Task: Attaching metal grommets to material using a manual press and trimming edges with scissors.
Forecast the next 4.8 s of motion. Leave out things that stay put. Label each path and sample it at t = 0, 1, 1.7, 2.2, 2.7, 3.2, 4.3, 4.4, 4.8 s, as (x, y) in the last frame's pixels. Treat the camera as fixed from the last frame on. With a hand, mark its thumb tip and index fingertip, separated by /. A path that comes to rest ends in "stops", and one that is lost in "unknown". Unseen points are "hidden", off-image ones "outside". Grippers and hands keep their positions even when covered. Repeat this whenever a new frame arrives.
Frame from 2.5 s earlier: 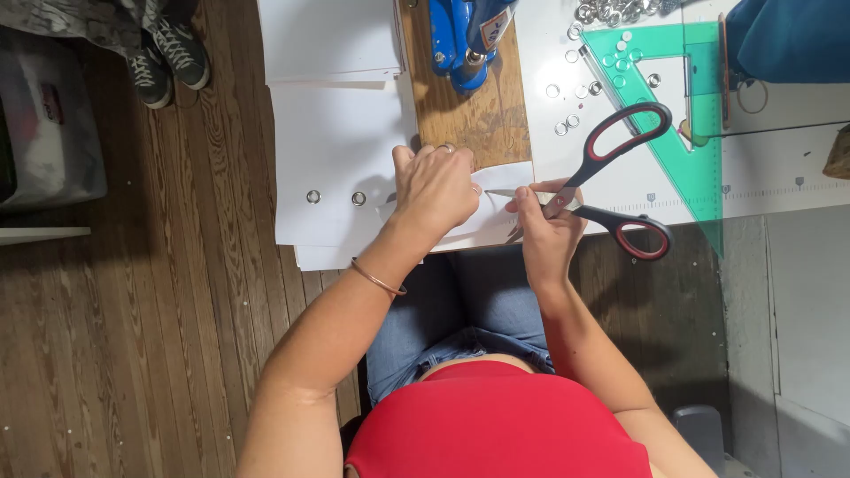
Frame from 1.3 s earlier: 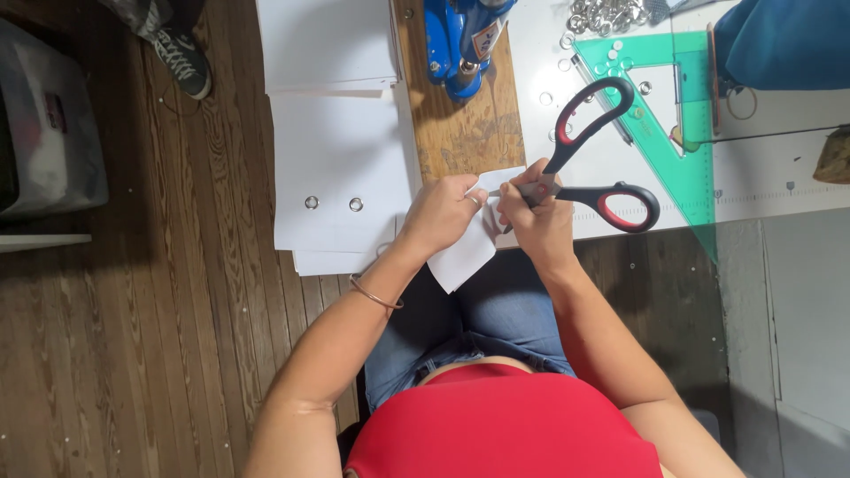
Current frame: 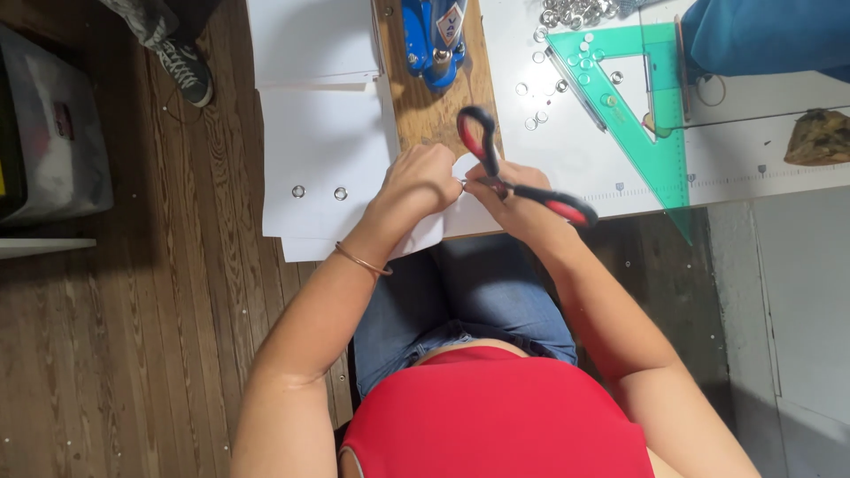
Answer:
red and black scissors: (502, 183) (522, 181) (620, 124) (608, 108) stops
creased white paper sheet: (445, 210) (464, 219) (455, 204) (444, 168) (446, 149) (448, 163) (363, 134) (368, 108) (396, 46)
left hand: (450, 180)/(446, 184) (464, 177)/(468, 183) (450, 179)/(456, 178) (444, 139)/(448, 146) (454, 122)/(455, 132) (450, 127)/(457, 135) (361, 173)/(351, 150) (353, 140)/(342, 115) (361, 64)/(361, 45)
right hand: (472, 187)/(470, 177) (486, 176)/(473, 182) (599, 138)/(611, 155) (508, 145)/(500, 109) (510, 104)/(500, 112) (469, 152)/(471, 141) (456, 118)/(477, 87) (459, 101)/(482, 73) (470, 57)/(495, 43)

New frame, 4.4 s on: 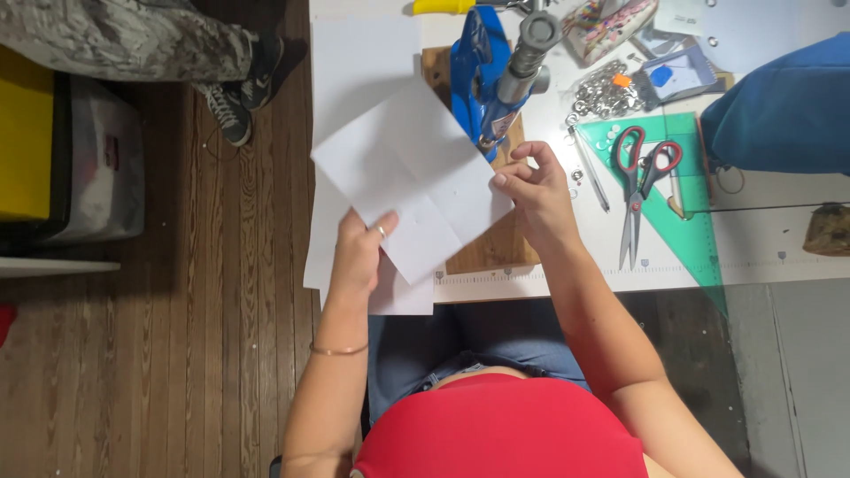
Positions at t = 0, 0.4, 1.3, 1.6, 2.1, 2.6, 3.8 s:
creased white paper sheet: (413, 179) (443, 128) (449, 112) stops
left hand: (399, 209)/(389, 185) (410, 141)/(411, 124) (485, 143)/(481, 137) (494, 137)/(481, 132) (488, 140)/(474, 136) (489, 138)/(476, 134) (491, 144)/(474, 135)
right hand: (496, 178)/(519, 155) (509, 141)/(532, 131) (490, 123)/(493, 124) (492, 121)/(492, 122) (495, 117)/(492, 124) (492, 118)/(489, 126) (504, 126)/(507, 119)

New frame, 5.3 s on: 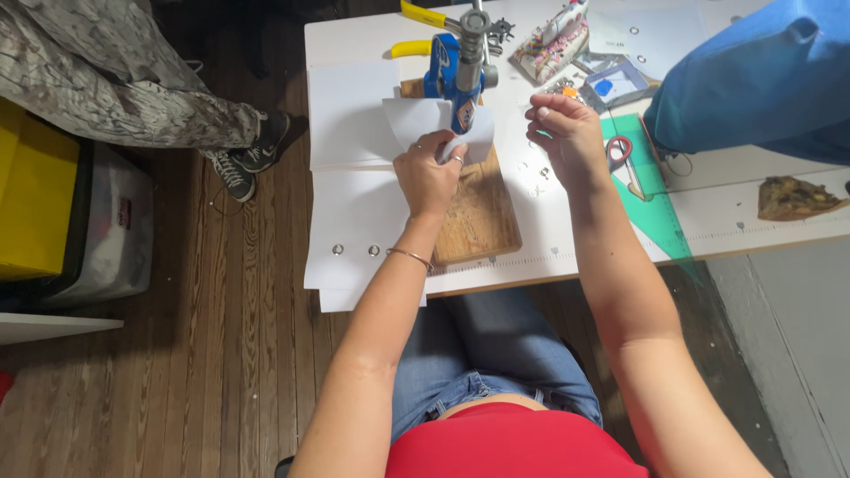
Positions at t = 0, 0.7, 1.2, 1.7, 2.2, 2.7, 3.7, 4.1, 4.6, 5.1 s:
creased white paper sheet: (434, 127) (434, 122) (434, 116) (435, 119) (435, 116) (435, 112) (432, 117) (434, 121) (440, 136) (447, 143)
metal lever of the blue grommet press: (478, 5) outside outside outside (530, 72) (526, 59) outside (481, 17) stops
left hand: (463, 147)/(450, 135) (459, 152)/(454, 135) (465, 145)/(454, 132) (461, 146)/(454, 136) (460, 147)/(454, 137) (465, 146)/(458, 137) (458, 149)/(454, 138) (454, 145)/(452, 141) (453, 161)/(447, 163) (461, 180)/(471, 180)
right hand: (538, 111)/(534, 100) outside unknown

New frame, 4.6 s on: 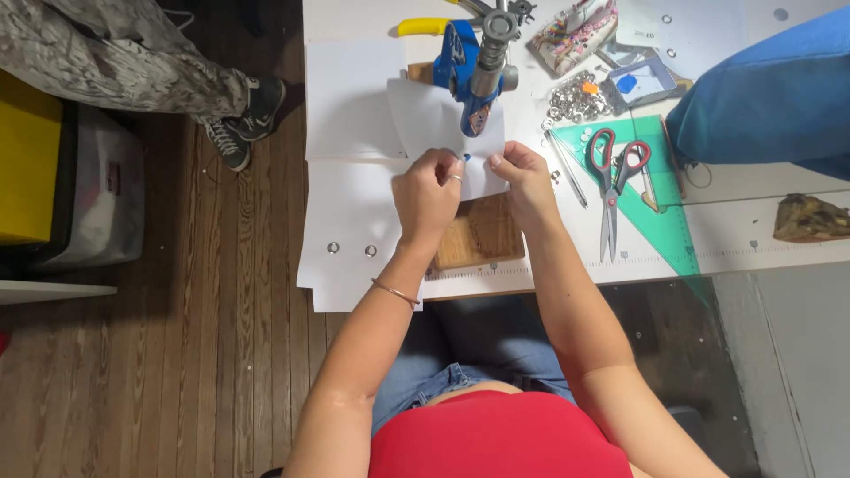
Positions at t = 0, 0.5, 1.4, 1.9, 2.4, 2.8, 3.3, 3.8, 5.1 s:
creased white paper sheet: (446, 135) (453, 144) (475, 154) (482, 145) (486, 141) (482, 144) stops
left hand: (458, 164)/(451, 166) (466, 186)/(476, 186) (462, 182)/(454, 148) (458, 149)/(460, 118) (455, 153)/(463, 137) (454, 156)/(459, 136) (458, 145)/(462, 133) (461, 142)/(468, 132) (465, 146)/(469, 134)
right hand: (486, 158)/(488, 156) (504, 155)/(503, 152) (518, 159)/(518, 149) (513, 134)/(519, 121) (519, 135)/(532, 123) (515, 140)/(527, 127) (509, 138)/(522, 127) (507, 136)/(518, 126) (503, 137)/(513, 124)

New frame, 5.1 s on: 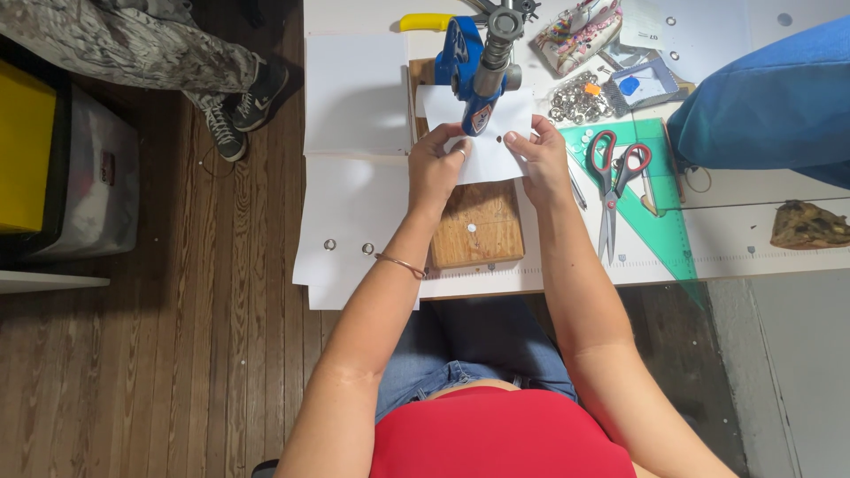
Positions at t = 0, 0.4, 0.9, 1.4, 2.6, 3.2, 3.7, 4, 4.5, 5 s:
creased white paper sheet: (479, 139) (480, 140) (479, 139) (480, 139) (495, 134) (498, 133) (494, 135) (494, 133) stops
metal lever of the blue grommet press: outside outside outside outside outside outside outside outside (566, 109) (560, 105)
right hand: (505, 134)/(516, 121) (506, 134)/(517, 123) (506, 132)/(517, 121) (508, 132)/(518, 122) (577, 41)/(576, 16) outside outside unknown

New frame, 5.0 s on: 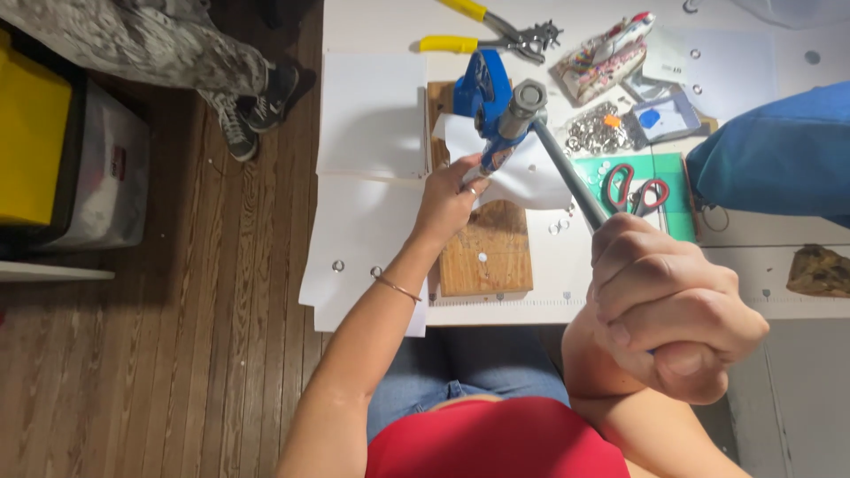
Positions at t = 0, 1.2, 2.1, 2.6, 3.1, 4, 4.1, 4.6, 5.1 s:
creased white paper sheet: (511, 170) (511, 171) (503, 208) (506, 209) (500, 198) (460, 177) (461, 178) (467, 185) (464, 187)
metal lever of the blue grommet press: (579, 193) (564, 37) hidden hidden hidden hidden hidden hidden hidden
left hand: (484, 181)/(486, 160) (480, 184)/(484, 165) (482, 223)/(476, 169) (482, 221)/(479, 172) (456, 220)/(469, 186) (415, 195)/(420, 162) (415, 197)/(421, 166) (424, 201)/(431, 168) (423, 206)/(427, 171)
right hand: (672, 349)/(622, 331) (608, 87)/(661, 16) (495, 213)/(487, 207) (599, 195)/(618, 179) (541, 227)/(565, 190) (502, 282)/(535, 243) (513, 286)/(551, 246) (516, 297)/(541, 262) (516, 294)/(524, 270)

